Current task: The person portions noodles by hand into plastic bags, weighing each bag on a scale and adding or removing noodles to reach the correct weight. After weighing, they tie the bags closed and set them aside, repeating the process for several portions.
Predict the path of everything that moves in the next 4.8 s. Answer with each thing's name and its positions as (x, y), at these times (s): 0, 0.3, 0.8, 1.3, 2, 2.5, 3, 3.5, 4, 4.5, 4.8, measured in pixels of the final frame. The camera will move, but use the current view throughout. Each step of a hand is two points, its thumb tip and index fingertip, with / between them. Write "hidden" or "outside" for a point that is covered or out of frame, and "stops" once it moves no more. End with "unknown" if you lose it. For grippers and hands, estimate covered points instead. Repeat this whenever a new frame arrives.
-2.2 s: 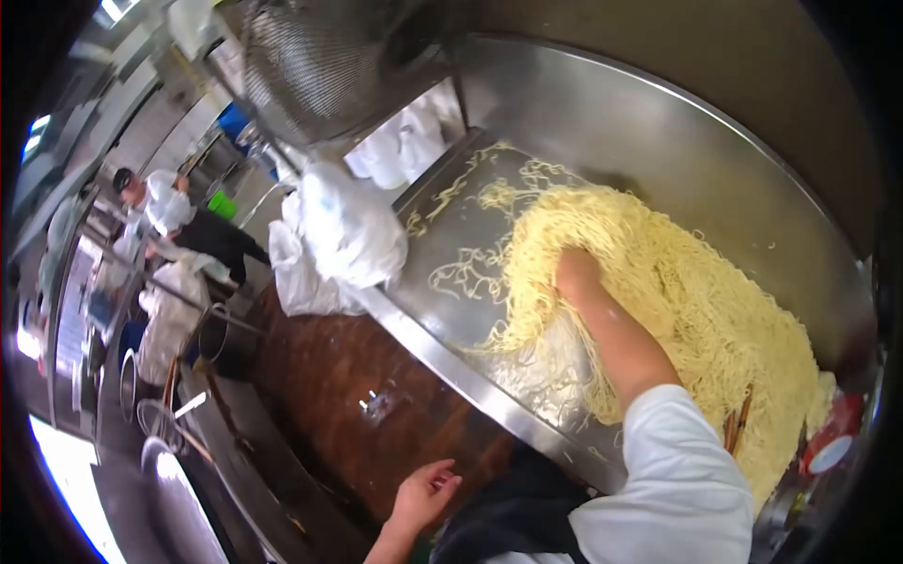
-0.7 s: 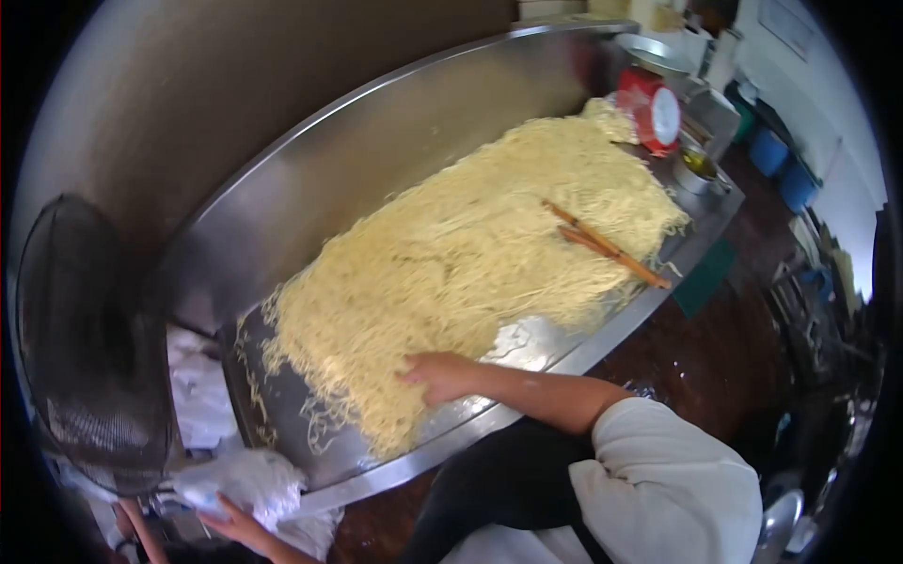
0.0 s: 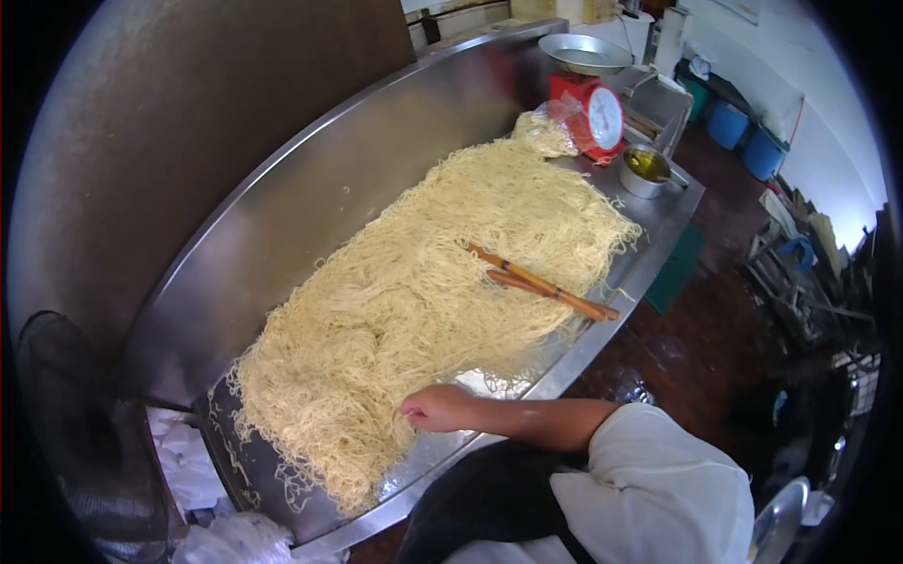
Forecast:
clear plastic bag: hidden (171, 557) (367, 443) (324, 474) (318, 536) (331, 545) (313, 529) (250, 477) (218, 362) (269, 418) (268, 480)
large bunch of yellow noodles: hidden hidden hidden hidden hidden (171, 441) (317, 403) (354, 443) (297, 393) (303, 366) (284, 454)
left hand: (202, 561)/outside outside (325, 439)/(327, 416) (292, 498)/(279, 496) (304, 549)/(293, 546) (293, 537)/(287, 536) (279, 524)/(275, 521) (221, 494)/(225, 490) (215, 392)/(205, 381) (305, 449)/(272, 432) (277, 444)/(264, 430)
right hand: (412, 415)/(405, 411) (414, 407)/(407, 402) (390, 437)/(386, 418) (397, 457)/(366, 427) (296, 417)/(290, 398) unknown

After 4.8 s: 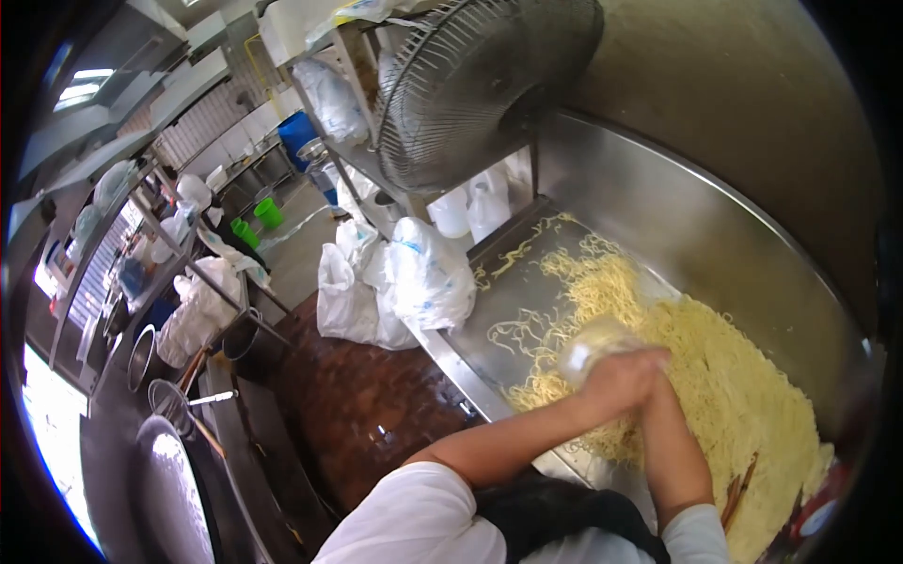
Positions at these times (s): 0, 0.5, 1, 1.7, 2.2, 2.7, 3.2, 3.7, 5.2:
clear plastic bag: (600, 352) (559, 385) (570, 377) (624, 362) (593, 342) (580, 404) (580, 389) (590, 382) hidden
large bunch of yellow noodles: (607, 352) (580, 386) (587, 356) (642, 265) (592, 260) (600, 376) (584, 322) (630, 281) hidden
left hand: (655, 368)/(662, 350) (555, 319)/(559, 314) (572, 321)/(581, 315) (619, 187)/(638, 173) (604, 226)/(614, 205) (597, 368)/(601, 357) (575, 229)/(609, 230) (602, 107)/(649, 116) (590, 341)/(600, 334)
right hand: (616, 341)/(610, 322) (603, 401)/(612, 366) (606, 399)/(610, 345) (720, 422)/(728, 407) (625, 389)/(642, 358) (613, 388)/(615, 369) (670, 408)/(682, 389) (656, 383)/(670, 358) (546, 373)/(543, 363)

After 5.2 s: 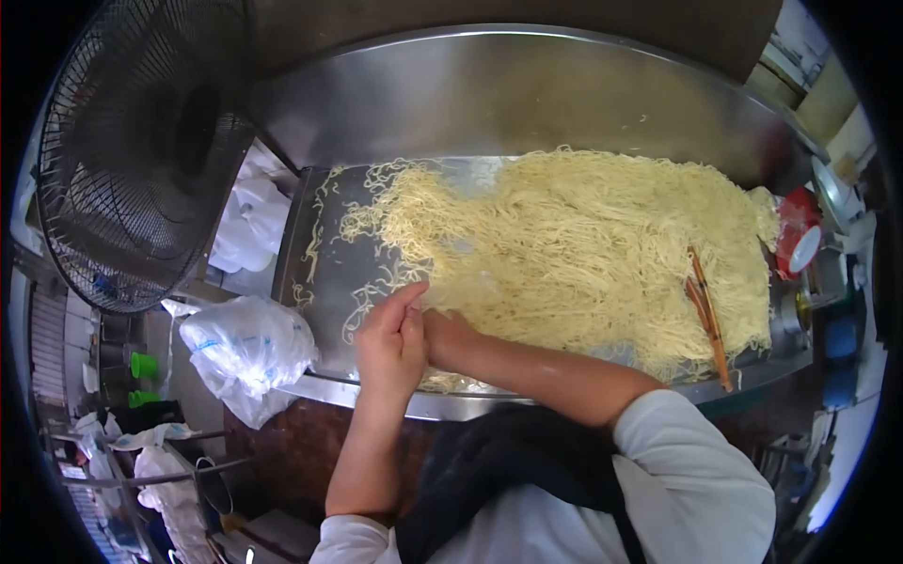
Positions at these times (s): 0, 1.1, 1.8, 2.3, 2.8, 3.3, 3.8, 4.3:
clear plastic bag: hidden (437, 380) (382, 366) (366, 369) (364, 374) (401, 406) (396, 376) (407, 375)
large bunch of yellow noodles: hidden (440, 356) (387, 354) (367, 374) (376, 376) (375, 379) (395, 366) (393, 358)
left hand: (412, 306)/(418, 289) (425, 366)/(417, 345) (370, 380)/(355, 367) (328, 374)/(327, 359) (318, 364)/(325, 355) (420, 377)/(425, 331) (387, 371)/(391, 349) (400, 353)/(403, 338)
right hand: (413, 344)/(404, 336) (477, 371)/(468, 350) (622, 237)/(608, 212) (390, 361)/(376, 350) (388, 351)/(374, 325) (378, 389)/(363, 369) (450, 352)/(458, 344) (428, 354)/(431, 341)

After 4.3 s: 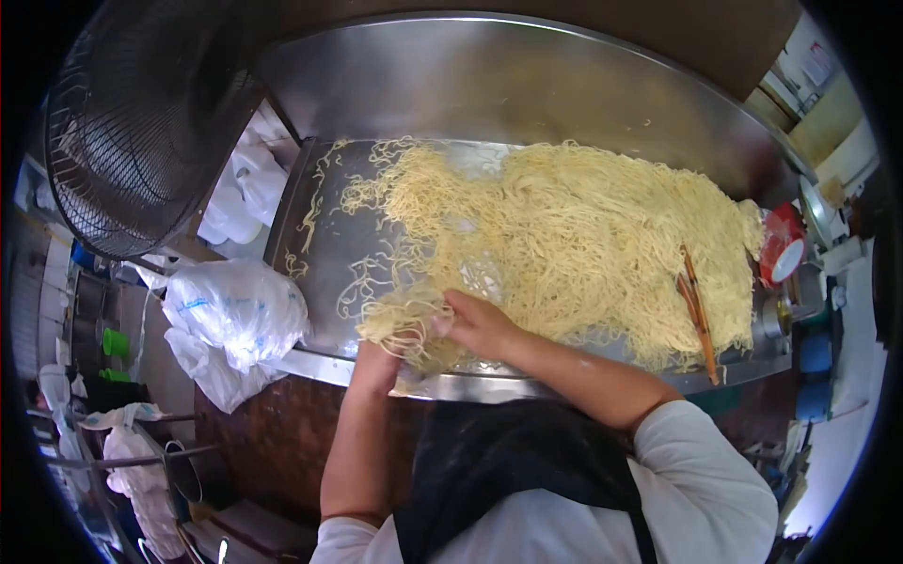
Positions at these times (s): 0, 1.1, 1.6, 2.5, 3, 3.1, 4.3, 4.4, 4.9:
clear plastic bag: (416, 345) (372, 346) (410, 350) (367, 344) (457, 333) (501, 361) (804, 400) (821, 379) (859, 266)
large bunch of yellow noodles: (402, 327) (376, 347) (408, 353) (374, 339) (457, 326) (498, 352) (798, 397) (813, 378) (837, 273)
left hand: (412, 321)/(413, 307) (325, 346)/(327, 323) (383, 321)/(385, 340) (321, 322)/(337, 321) (463, 334)/(470, 350) (543, 376)/(545, 392) (808, 363)/(813, 366) (826, 340)/(832, 346) unknown
right hand: (440, 324)/(442, 312) (417, 359)/(420, 337) (412, 316)/(426, 312) (361, 366)/(353, 353) (502, 356)/(518, 322) (548, 368)/(564, 340) (819, 424)/(819, 425) (832, 413)/(832, 414) unknown

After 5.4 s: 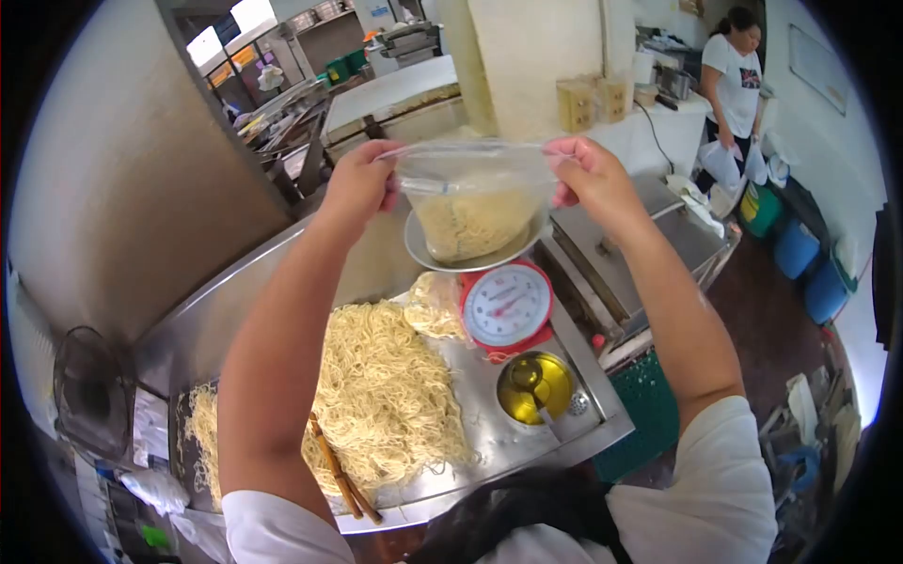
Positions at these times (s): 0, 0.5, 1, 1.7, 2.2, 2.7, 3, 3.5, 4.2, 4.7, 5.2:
small handful of yellow noodles: hidden hidden hidden (279, 450) (171, 460) (241, 455) (265, 443) (285, 400) (163, 171) (515, 27) (510, 13)
left hand: (393, 151)/(404, 143) (251, 407)/(247, 407) (304, 464)/(288, 459) (271, 459)/(277, 470) (135, 430)/(146, 436) (193, 453)/(200, 451) (254, 431)/(251, 423) (286, 453)/(301, 465) (310, 446)/(306, 449) (274, 362)/(281, 340) (445, 221)/(429, 184)
right hand: (557, 159)/(550, 153) (617, 365)/(611, 363) (456, 423)/(454, 415) (397, 452)/(392, 445) (198, 457)/(189, 430) (276, 427)/(278, 436) (252, 425)/(259, 434) (220, 397)/(233, 396) unknown

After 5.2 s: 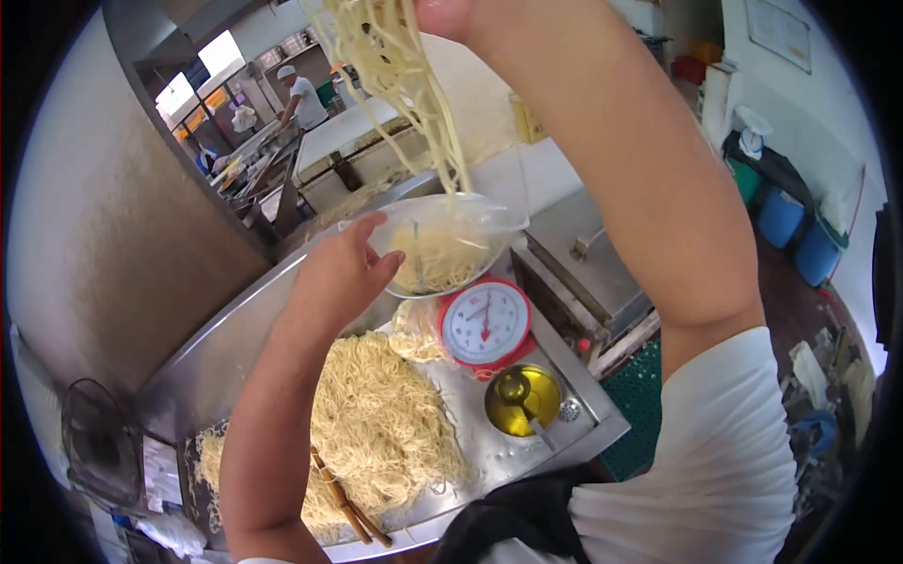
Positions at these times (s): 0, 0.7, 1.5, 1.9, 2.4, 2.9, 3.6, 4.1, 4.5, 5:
clear plastic bag: (444, 240) (439, 245) (419, 232) (420, 241) (415, 238) (412, 227) (420, 232) stops
small handful of yellow noodles: (388, 63) (296, 46) (419, 231) (423, 231) (422, 235) hidden hidden hidden hidden hidden
left hand: (397, 255)/(380, 221) (376, 257)/(374, 231) (359, 162)/(351, 177) (378, 208)/(351, 209) (382, 250)/(380, 276) (367, 229)/(374, 247) (375, 233)/(380, 250) (305, 321)/(314, 326) (294, 504)/(297, 505) (287, 510)/(282, 508)
right hand: outside outside (408, 198)/(413, 198) (412, 192)/(408, 188) (398, 189)/(398, 185) (409, 246)/(429, 238) (424, 209)/(433, 210) (417, 165)/(434, 165) (373, 424)/(359, 529) (225, 489)/outside

